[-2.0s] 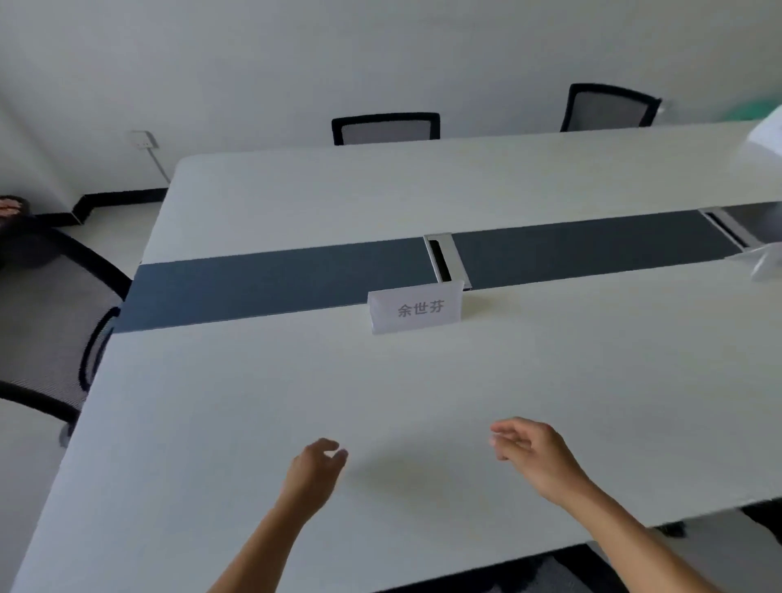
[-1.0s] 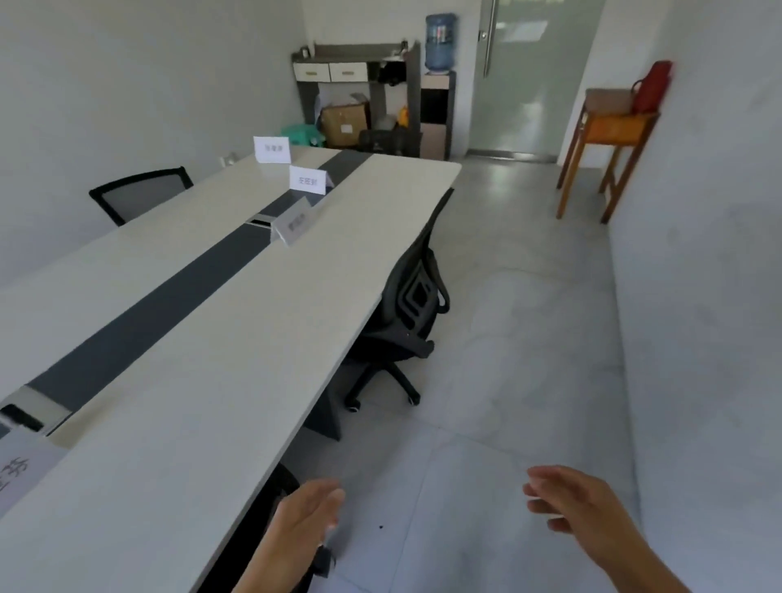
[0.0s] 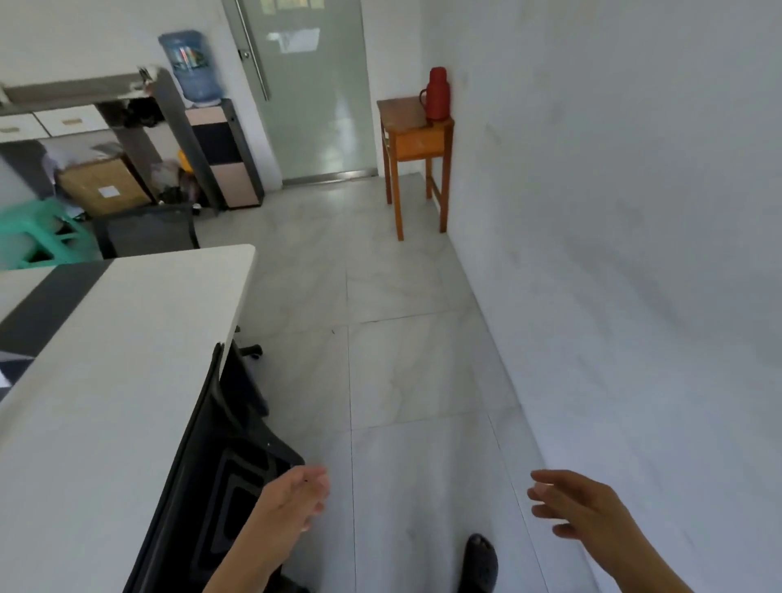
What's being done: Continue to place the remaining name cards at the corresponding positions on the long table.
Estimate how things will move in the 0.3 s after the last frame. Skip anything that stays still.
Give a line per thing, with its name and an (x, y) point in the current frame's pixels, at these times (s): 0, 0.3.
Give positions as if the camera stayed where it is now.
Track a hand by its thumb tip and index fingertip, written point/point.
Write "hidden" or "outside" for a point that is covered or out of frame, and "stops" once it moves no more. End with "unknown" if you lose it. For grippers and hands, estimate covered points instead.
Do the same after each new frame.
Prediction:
left hand: (328, 482)/(333, 479) (351, 329)/(354, 326)
right hand: (536, 489)/(529, 482) (497, 309)/(492, 306)

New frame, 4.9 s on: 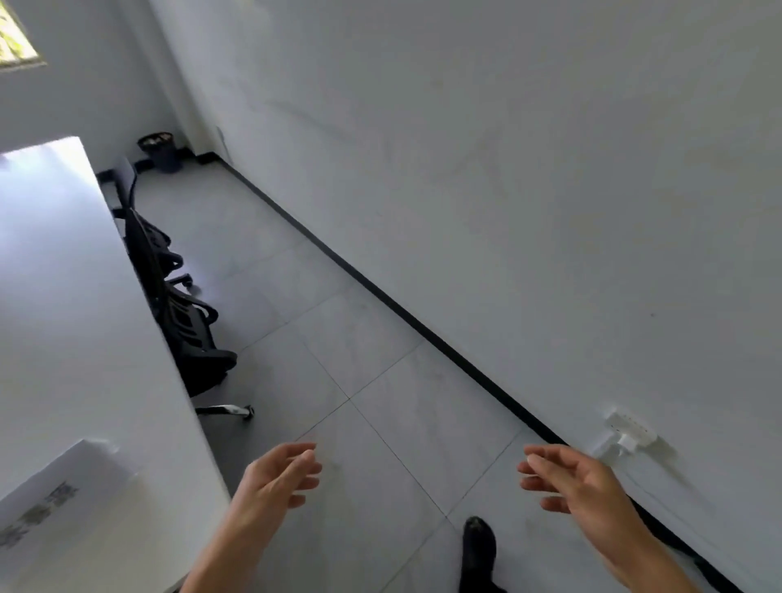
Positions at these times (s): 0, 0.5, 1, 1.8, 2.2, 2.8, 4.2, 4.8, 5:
white name card 张春源: (51, 507) (51, 507) (51, 507) (36, 494) (54, 394) (99, 365) (227, 191) (152, 176) (129, 183)
white name card 左亮平: hidden hidden hidden hidden outside outside (107, 168) (79, 165) (74, 175)
left hand: (308, 457)/(320, 453) (234, 393)/(234, 395) outside/(6, 497) outside outside outside (82, 221)/(95, 219) (63, 208)/(69, 210) (65, 213)/(68, 220)
right hand: (531, 460)/(522, 454) (365, 288)/(361, 290) (177, 368)/(174, 369) (53, 461)/(62, 443) (45, 374)/(93, 377) (101, 348)/(123, 357) (243, 165)/(238, 170) (156, 147)/(158, 157) (131, 155)/(130, 158)

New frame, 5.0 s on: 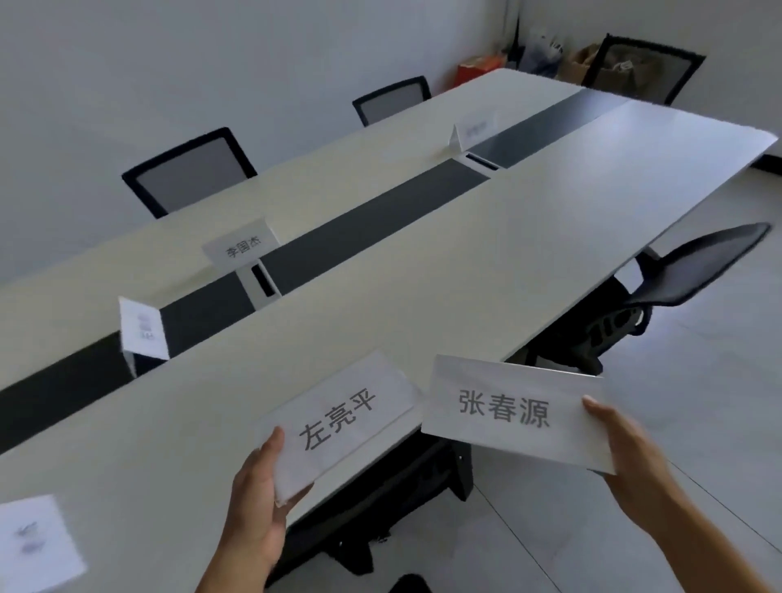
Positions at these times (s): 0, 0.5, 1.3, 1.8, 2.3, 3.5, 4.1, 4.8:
white name card 张春源: (516, 411) (445, 311) (381, 296) (384, 297) (390, 295) (724, 357) outside (777, 168)
white name card 左亮平: (341, 422) (316, 352) (298, 343) (281, 313) (273, 308) (294, 294) stops
left hand: (285, 428)/(298, 423) (279, 352)/(283, 354) (269, 346)/(262, 337) (271, 302)/(268, 296) (267, 300)/(260, 288) (681, 333)/(645, 317) (763, 225)/(724, 224) (758, 157)/(735, 155)
right hand: (585, 401)/(572, 404) (488, 291)/(479, 293) (409, 272)/(402, 279) (411, 273)/(402, 277) (413, 267)/(412, 278) outside/(779, 352) outside outside

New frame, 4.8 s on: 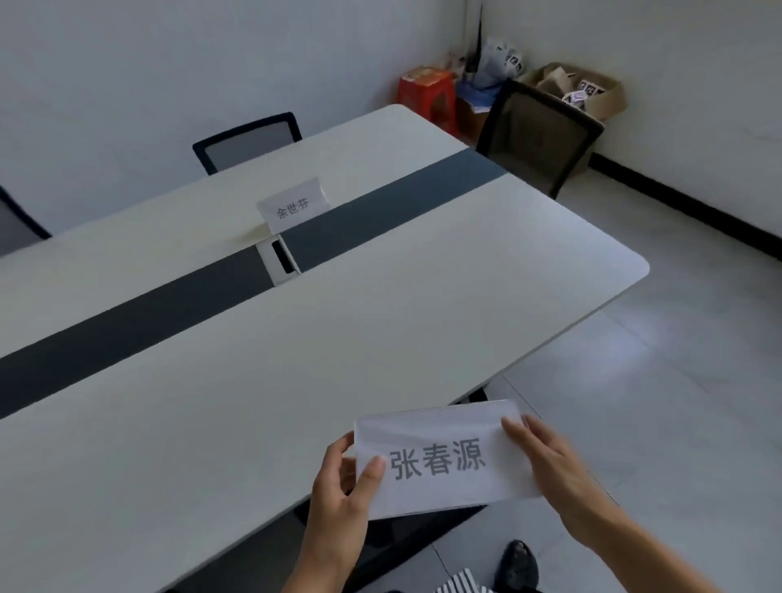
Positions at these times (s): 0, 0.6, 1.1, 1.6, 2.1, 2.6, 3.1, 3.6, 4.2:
white name card 张春源: (445, 459) (397, 409) (350, 364) (341, 287) (336, 268) (334, 264) stops
left hand: (387, 458)/(373, 433) (360, 413)/(333, 364) (328, 349)/(327, 341) (326, 277)/(325, 267) (321, 258)/(319, 250) (320, 257)/(314, 241) (324, 369)/(320, 366) (384, 491)/(383, 479) outside
right hand: (506, 419)/(490, 423) (425, 339)/(419, 348) (392, 342)/(394, 328) (396, 328)/(402, 317) (398, 332)/(403, 317) (398, 332)/(402, 317) (405, 337)/(407, 325) (475, 382)/(467, 383) outside

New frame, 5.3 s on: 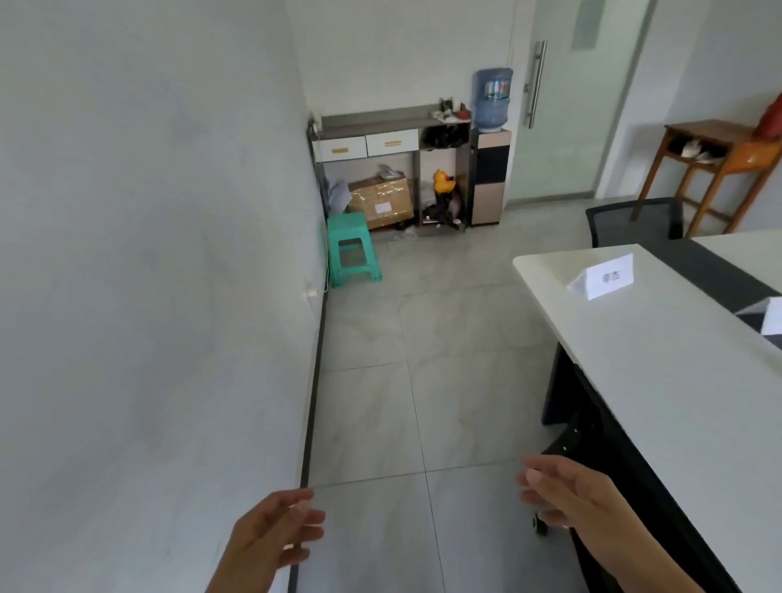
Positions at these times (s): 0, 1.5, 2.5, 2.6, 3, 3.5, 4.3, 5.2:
white name card 李杰: (607, 276) (607, 276) (607, 276) (596, 278) (599, 265) (536, 210) (416, 228) (390, 343)
left hand: (302, 503)/(315, 499) (422, 198)/(426, 197) (517, 195)/(519, 197) (522, 194)/(524, 197) (533, 191)/(535, 194) (522, 179)/(524, 182) (466, 225)/(464, 228) (495, 371)/(490, 381)
right hand: (527, 478)/(518, 468) (499, 211)/(498, 210) (569, 263)/(589, 280) (573, 268)/(591, 284) (581, 254)/(583, 271) (526, 205)/(519, 204) (394, 226)/(393, 228) (356, 324)/(348, 345)

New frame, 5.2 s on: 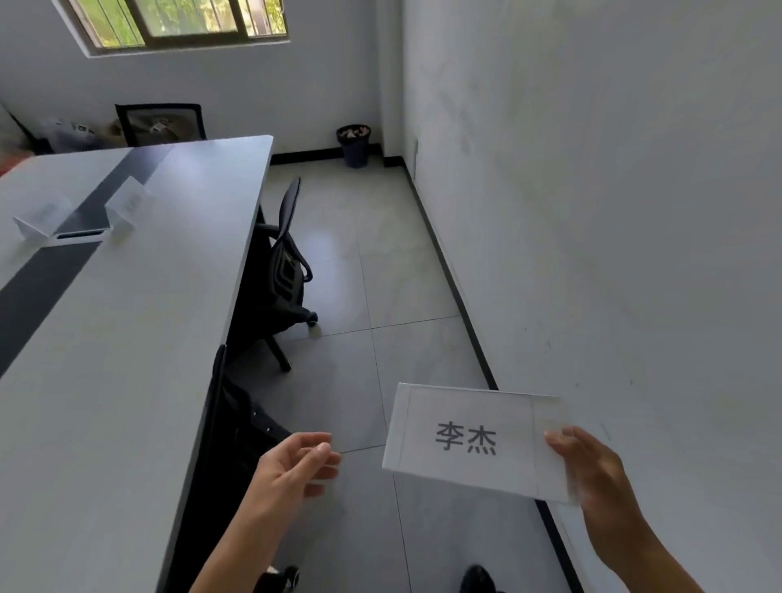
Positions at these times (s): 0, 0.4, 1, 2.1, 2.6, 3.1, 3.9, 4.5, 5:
white name card 李杰: (478, 440) (467, 252) (414, 145) (363, 65) (343, 53) (313, 41) (237, 42) (169, 52) (128, 62)
left hand: (325, 450)/(335, 445) (367, 282)/(372, 282) (344, 171)/(348, 172) (323, 101)/(325, 104) (308, 68)/(310, 70) (288, 59)/(289, 60) (218, 57)/(219, 58) (185, 69)/(184, 71) (146, 71)/(145, 73)
right hand: (544, 439)/(552, 464) (508, 253)/(508, 265) (443, 145)/(440, 154) (376, 56)/(382, 78) (356, 49)/(358, 62) (322, 39)/(322, 43) (243, 38)/(244, 42) (164, 42)/(169, 51) (117, 54)/(119, 53)

